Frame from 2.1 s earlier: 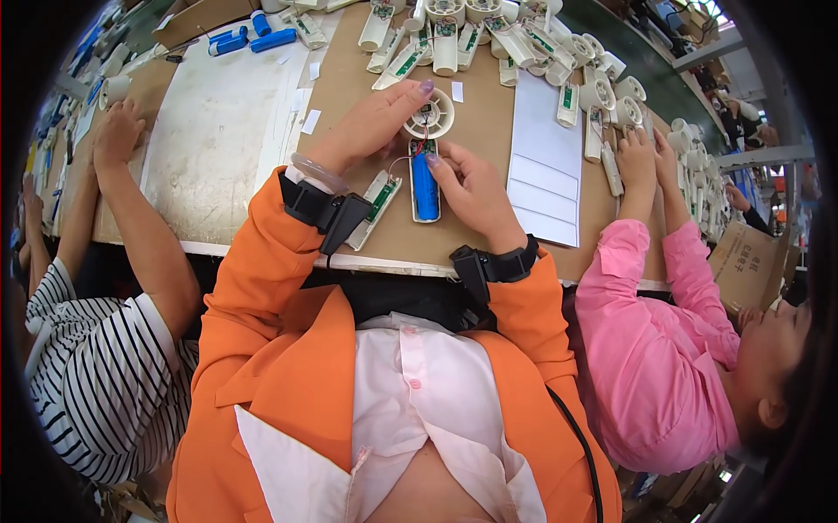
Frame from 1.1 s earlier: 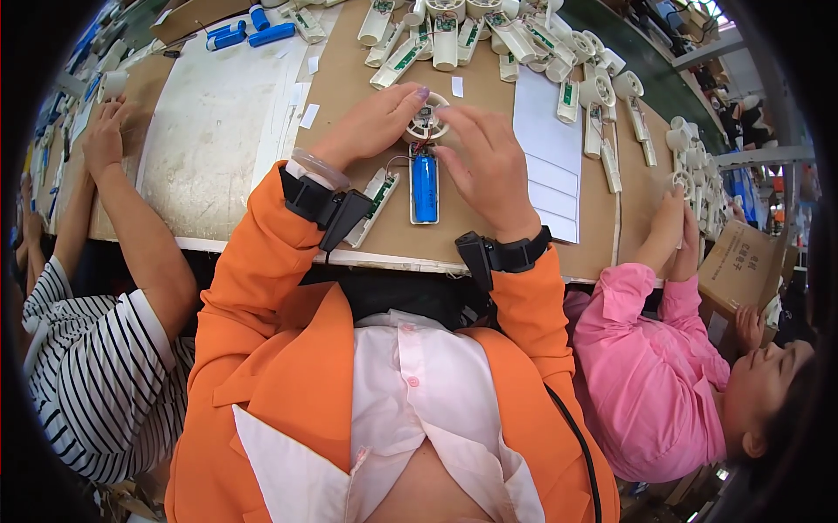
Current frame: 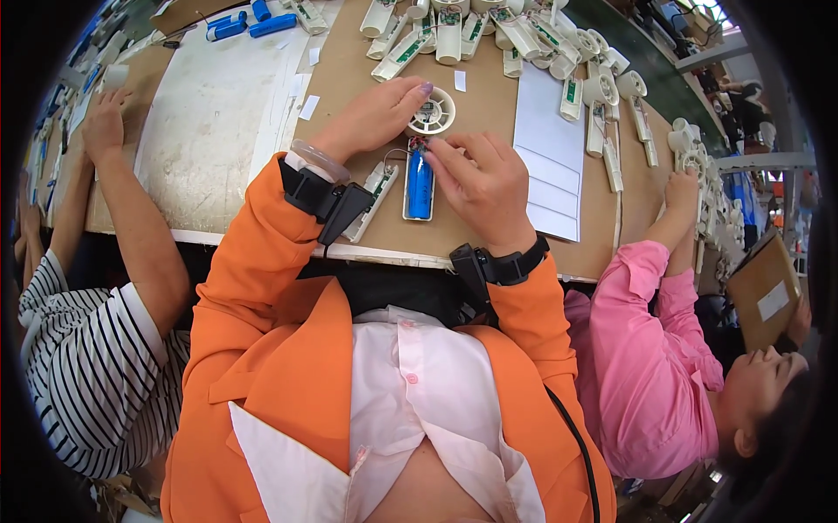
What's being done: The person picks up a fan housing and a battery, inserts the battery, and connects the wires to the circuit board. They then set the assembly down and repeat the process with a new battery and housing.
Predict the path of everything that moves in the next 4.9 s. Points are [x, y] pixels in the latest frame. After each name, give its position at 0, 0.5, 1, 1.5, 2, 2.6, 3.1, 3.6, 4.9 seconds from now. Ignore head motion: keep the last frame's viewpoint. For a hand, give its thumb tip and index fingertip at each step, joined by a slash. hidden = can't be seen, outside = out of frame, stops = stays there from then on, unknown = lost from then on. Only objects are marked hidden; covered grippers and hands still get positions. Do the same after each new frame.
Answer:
left hand: [426, 87]/[429, 95] [426, 89]/[431, 89] [430, 90]/[433, 92] [431, 90]/[432, 93] [433, 92]/[434, 95] [434, 93]/[435, 95] [434, 95]/[437, 91] [433, 94]/[437, 94] [411, 83]/[405, 72]
right hand: [436, 159]/[437, 148] [457, 150]/[458, 144] [454, 146]/[457, 139] [453, 150]/[452, 140] [453, 148]/[453, 139] [450, 153]/[447, 147] [445, 150]/[449, 148] [444, 152]/[449, 150] [445, 158]/[450, 152]

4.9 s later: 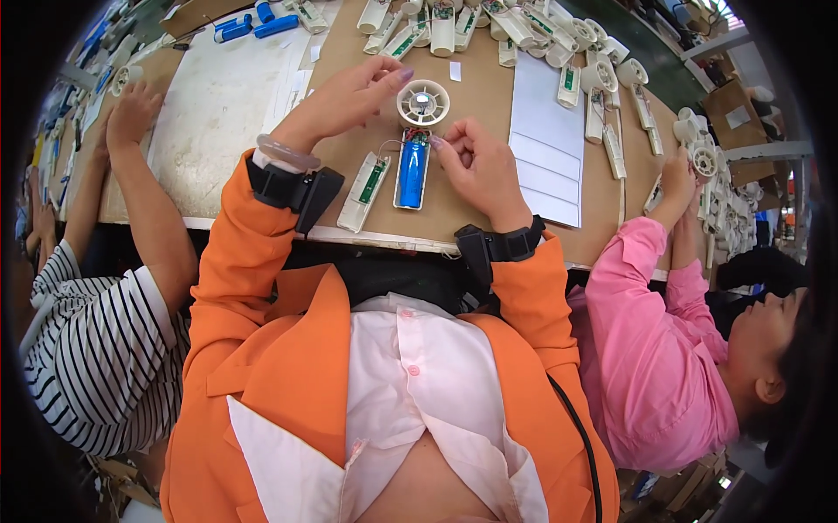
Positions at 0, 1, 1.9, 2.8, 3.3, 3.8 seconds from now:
white fan housing with blue battery fitted: [416, 140] [424, 127] [409, 109] [431, 89] [422, 84] [232, 89]
left hand: [403, 75]/[400, 66] [429, 118]/[416, 82] [417, 93]/[400, 61] [435, 101]/[439, 83] [442, 116]/[426, 90] [239, 96]/[230, 85]
right hand: [440, 146]/[446, 141] [426, 147]/[439, 135] [446, 139]/[423, 148] [436, 139]/[423, 128] [428, 143]/[425, 131] [421, 147]/[418, 135]

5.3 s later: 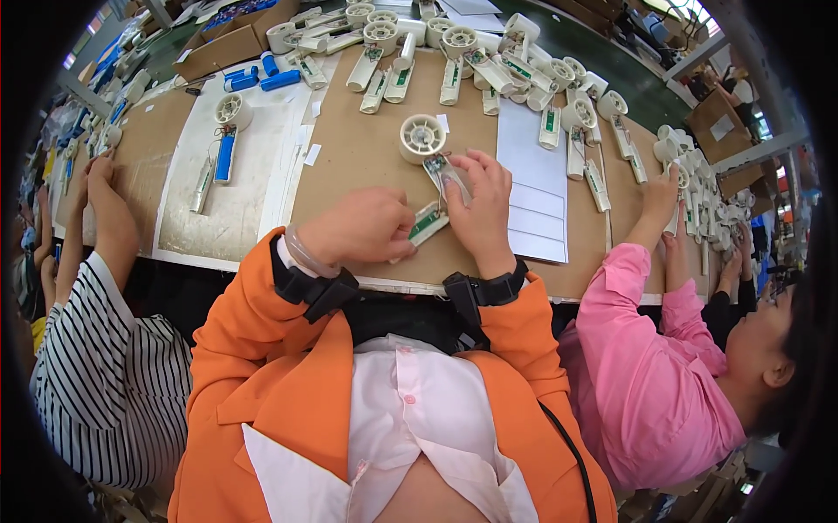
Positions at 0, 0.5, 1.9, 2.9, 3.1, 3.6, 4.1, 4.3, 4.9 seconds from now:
white fan housing with wired cover: [436, 162] [428, 173] [426, 176] stops
blue cylindrical battery with wires: [280, 81] [265, 84] [438, 155] [466, 155] [468, 161] [456, 168] stops
left hand: [408, 238]/[391, 230] [306, 79]/[303, 64] [425, 142]/[446, 126] [417, 144]/[431, 115] [416, 142]/[408, 103] [427, 161]/[421, 112] [421, 177]/[424, 114] [416, 176]/[421, 115] [412, 173]/[415, 114]
right hand: [458, 172]/[463, 152] [441, 188]/[445, 170] [476, 168]/[447, 164] [456, 177]/[462, 154] [461, 176]/[470, 156] [453, 182]/[466, 157] [447, 191]/[462, 170] [447, 191]/[464, 170] [447, 185]/[471, 187]

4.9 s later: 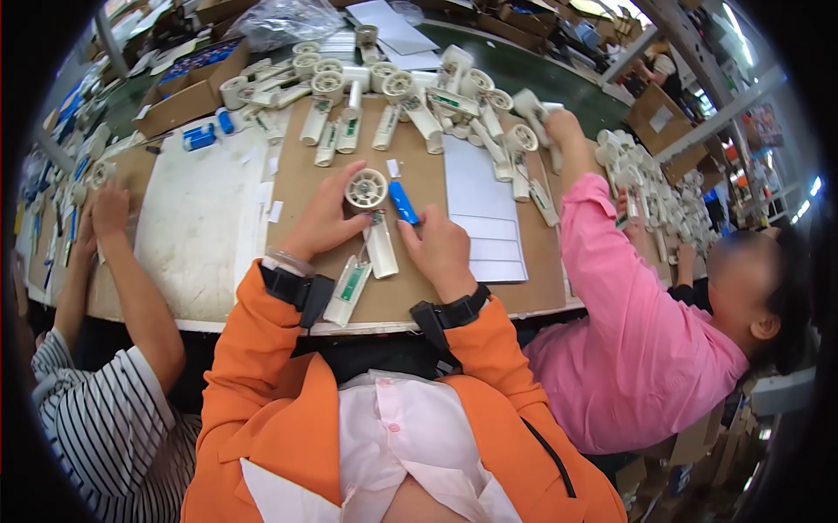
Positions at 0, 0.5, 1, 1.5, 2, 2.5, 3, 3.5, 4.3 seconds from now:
blue cylindrical battery with wires: [403, 204] [422, 193] stops
right hand: [399, 224]/[421, 223] [418, 213]/[438, 217] [390, 228]/[392, 223] [395, 228]/[396, 220] [392, 231]/[392, 223] [387, 238]/[389, 228] [389, 236]/[392, 226] stops

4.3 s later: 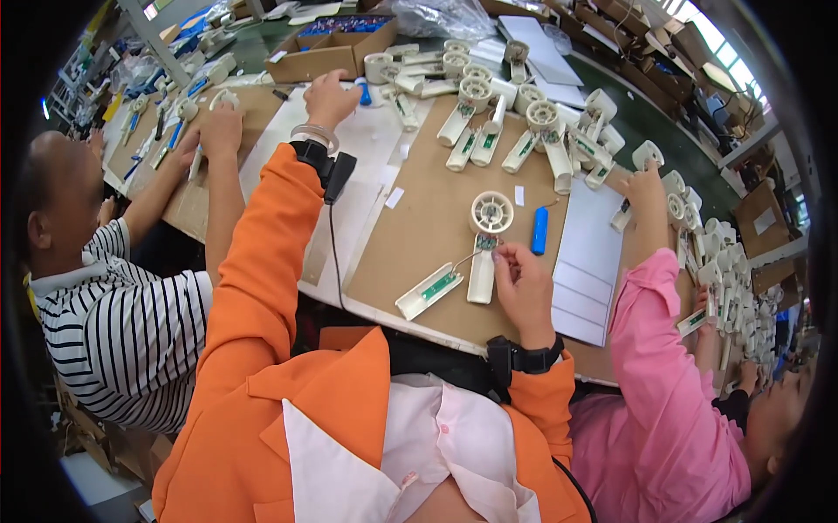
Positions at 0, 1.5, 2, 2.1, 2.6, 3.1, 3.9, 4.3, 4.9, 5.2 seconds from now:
white fan housing with wired cover: [486, 245] [487, 266] stops
blue cylindrical battery with wires: [331, 95] [524, 229] [509, 228] [504, 224] [496, 227] stops
left hand: [359, 92]/[348, 73] [492, 204]/[521, 203] [502, 223]/[513, 204] [500, 224]/[509, 205] [503, 227]/[497, 207] [505, 231]/[498, 209] [504, 225]/[496, 205] [499, 234]/[491, 206] stops
right hand: [499, 257]/[502, 252] [515, 246]/[529, 227] [501, 253]/[521, 228] [503, 250]/[524, 226] [498, 255]/[509, 235] [501, 256]/[502, 240] [502, 252]/[504, 245] stops

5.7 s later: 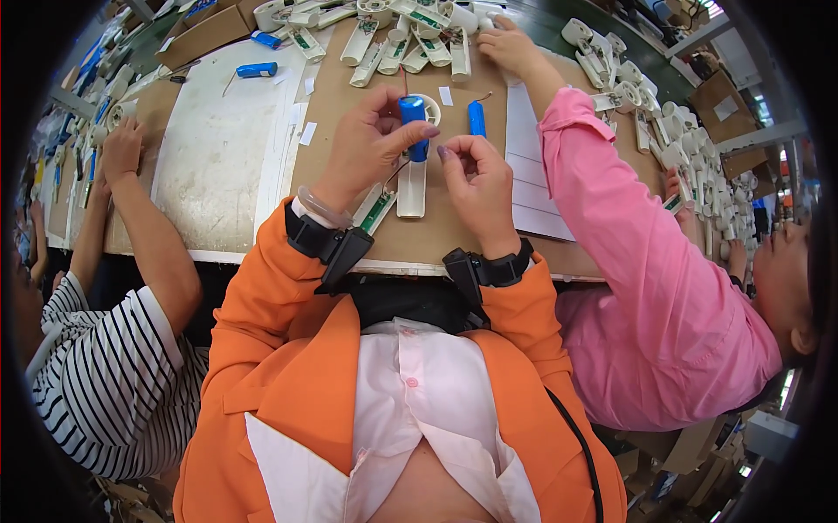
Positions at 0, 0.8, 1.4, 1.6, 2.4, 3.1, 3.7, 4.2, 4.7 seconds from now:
blue cylindrical battery with wires: [415, 129] [412, 129] [417, 133] [419, 143] [417, 164] [461, 169] [437, 188] [444, 188] [434, 194]
small white tape backing strip: [436, 143] [436, 147] [473, 128] stops
left hand: [430, 128]/[415, 105] [422, 123]/[419, 105] [398, 104]/[433, 105] [405, 112]/[432, 103] [418, 137]/[444, 114] [423, 145]/[422, 86] [425, 149]/[426, 91] [423, 167]/[431, 97] [422, 160]/[435, 99]
right hand: [442, 151]/[444, 148] [446, 149]/[450, 147] [443, 158]/[451, 131] [426, 183]/[445, 136] [415, 202]/[440, 140] [460, 201]/[490, 130] [449, 226]/[440, 156] [455, 224]/[446, 156] [446, 231]/[435, 165]

